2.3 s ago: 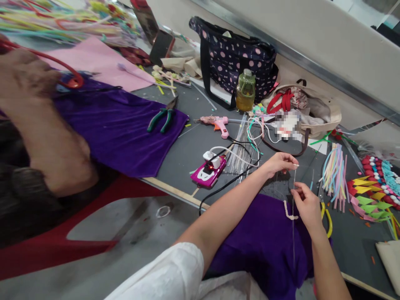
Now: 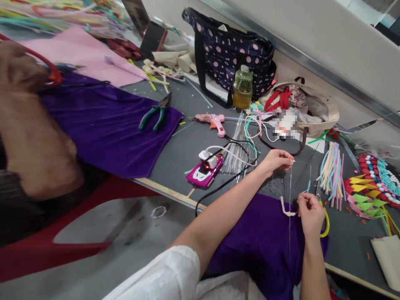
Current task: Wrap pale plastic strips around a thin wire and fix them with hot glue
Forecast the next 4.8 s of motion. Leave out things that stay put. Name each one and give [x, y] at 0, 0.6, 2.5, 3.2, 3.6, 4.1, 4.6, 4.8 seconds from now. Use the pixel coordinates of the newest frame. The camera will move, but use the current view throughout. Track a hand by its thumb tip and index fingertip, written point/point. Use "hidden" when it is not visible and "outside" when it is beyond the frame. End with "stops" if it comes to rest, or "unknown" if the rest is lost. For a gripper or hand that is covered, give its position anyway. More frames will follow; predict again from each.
thin wire frame with pale wrapping: [290, 194] [291, 194] [286, 195] [291, 216] [280, 206] [280, 194] [284, 193] [286, 191]
pink hot glue gun: [213, 121] [213, 121] [234, 67] [329, 136] [333, 139] [340, 165] [337, 181] [332, 181]
left hand: [294, 164]/[292, 160] [295, 164]/[292, 161] [292, 162]/[289, 163] [305, 190]/[307, 186] [292, 170]/[293, 166] [292, 163]/[290, 161] [297, 162]/[292, 160] [297, 162]/[293, 159]
right hand: [300, 196]/[300, 198] [302, 197]/[300, 199] [236, 87]/[237, 87] [322, 138]/[323, 137] [328, 151]/[328, 144] [333, 168]/[338, 163] [325, 179]/[334, 174] [317, 182]/[326, 177]

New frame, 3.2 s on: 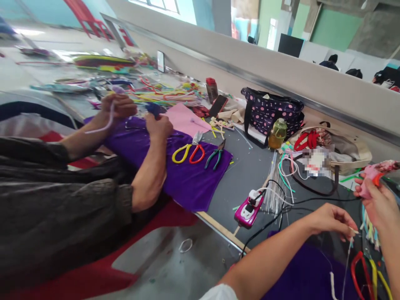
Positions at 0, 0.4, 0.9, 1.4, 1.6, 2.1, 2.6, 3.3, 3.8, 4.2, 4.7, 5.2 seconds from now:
thin wire frame with pale wrapping: [346, 268] [333, 253] [329, 238] [334, 237] [336, 235] [333, 228] stops
pink hot glue gun: [372, 178] [376, 180] [393, 209] [394, 228] [387, 228] [367, 227] [360, 226] [361, 226] [360, 227] [360, 228] [359, 227] [373, 223]
left hand: [357, 236]/[356, 231] [340, 212]/[338, 207] [337, 203]/[332, 200] [342, 203]/[335, 200] [342, 203]/[335, 198] [336, 198]/[331, 191] [337, 199]/[332, 191] [337, 201]/[332, 190] stops
right hand: [364, 178]/[364, 177] [373, 192]/[371, 184] [385, 213]/[388, 207] [377, 224]/[387, 219] [367, 227]/[377, 222] [354, 231]/[352, 223] [347, 232]/[346, 226] [347, 232]/[345, 228] [346, 234]/[346, 228] [345, 234]/[344, 230] [346, 233]/[346, 229] [364, 227]/[362, 218]

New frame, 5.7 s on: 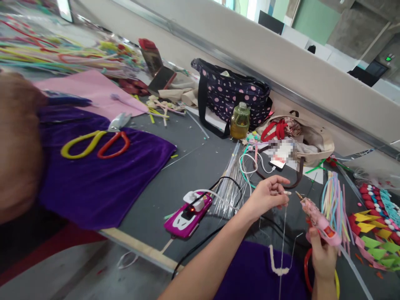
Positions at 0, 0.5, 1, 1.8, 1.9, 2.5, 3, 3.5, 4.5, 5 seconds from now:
thin wire frame with pale wrapping: [283, 238] [284, 236] [284, 236] [288, 234] [289, 233] [290, 235] [285, 259] [267, 251] [288, 245] [295, 238]
pink hot glue gun: [320, 222] [314, 223] [316, 224] [329, 221] [332, 221] [329, 213] [319, 198] [237, 147] [196, 169] [196, 169]
left hand: [292, 200]/[290, 185] [291, 199]/[289, 184] [291, 198]/[288, 183] [293, 196]/[289, 183] [293, 196]/[289, 183] [293, 198]/[290, 183] [291, 209]/[294, 190] [274, 223]/[285, 198] [292, 203]/[291, 188] [298, 201]/[294, 189]
right hand: [310, 228]/[309, 218] [304, 230]/[302, 219] [305, 230]/[307, 221] [336, 220]/[328, 212] [332, 223]/[328, 212] [319, 222]/[323, 206] [307, 209]/[307, 201] [239, 164]/[238, 152] [322, 209]/[320, 204] [298, 225]/[302, 222]

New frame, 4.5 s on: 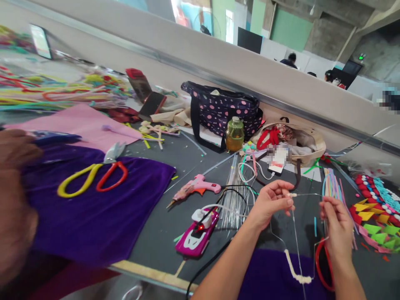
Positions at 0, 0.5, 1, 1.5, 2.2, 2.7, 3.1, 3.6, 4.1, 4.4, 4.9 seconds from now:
thin wire frame with pale wrapping: [297, 242] [303, 234] [301, 230] [305, 231] [302, 231] [303, 231] [302, 231] [299, 224] [313, 243] [363, 292] outside
left hand: [295, 202]/[292, 189] [300, 200]/[295, 189] [302, 200]/[297, 192] [299, 196]/[295, 195] [299, 197]/[294, 197] [299, 197]/[295, 197] [298, 197]/[295, 197] [289, 191]/[285, 189] [301, 195]/[300, 195] [306, 229]/[309, 225] outside/[294, 273]
right hand: [322, 203]/[320, 199] [304, 222]/[307, 219] [301, 222]/[300, 223] [303, 221]/[302, 224] [301, 222]/[299, 225] [302, 223]/[300, 220] [301, 223]/[300, 220] [323, 214]/[320, 204] [326, 269]/[318, 254] outside/[362, 299] outside

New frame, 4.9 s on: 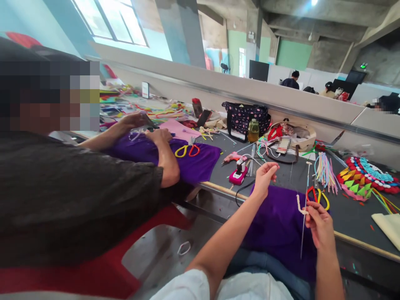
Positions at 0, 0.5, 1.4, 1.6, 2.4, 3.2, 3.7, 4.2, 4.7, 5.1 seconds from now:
thin wire frame with pale wrapping: [306, 194] [296, 191] [299, 198] [300, 199] [292, 200] [295, 193] [296, 185] [293, 185] [299, 190] [300, 193]
left hand: [278, 166]/[278, 166] [295, 165]/[295, 152] [297, 169]/[299, 159] [302, 170]/[307, 163] [295, 169]/[293, 171] [300, 180]/[295, 182] [241, 214]/[235, 215] [284, 201]/[285, 197] [296, 209]/[291, 205] [295, 213]/[289, 210]
right hand: [309, 207]/[308, 204] [299, 205]/[298, 202] [302, 215]/[300, 213] [302, 217]/[299, 215] [297, 216]/[295, 213] [298, 209]/[296, 207] [298, 200]/[298, 197] [294, 200]/[294, 197] [295, 201]/[296, 202] [295, 202]/[295, 204]

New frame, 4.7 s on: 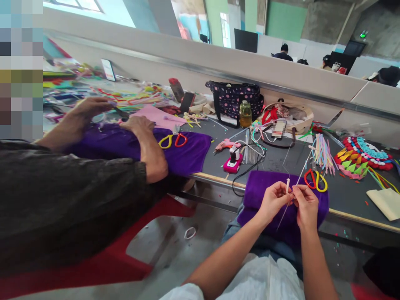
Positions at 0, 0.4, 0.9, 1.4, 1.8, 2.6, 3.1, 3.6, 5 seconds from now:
thin wire frame with pale wrapping: [299, 177] [299, 180] [300, 181] [299, 182] [297, 179] [298, 179] [297, 179] [295, 180] [284, 181]
right hand: [295, 188]/[295, 189] [294, 189]/[295, 191] [296, 192]/[296, 191] [325, 178]/[321, 174] [309, 186]/[305, 185] [311, 188]/[308, 191] [310, 187]/[310, 185] [306, 186]/[306, 184] [292, 194]/[291, 188]

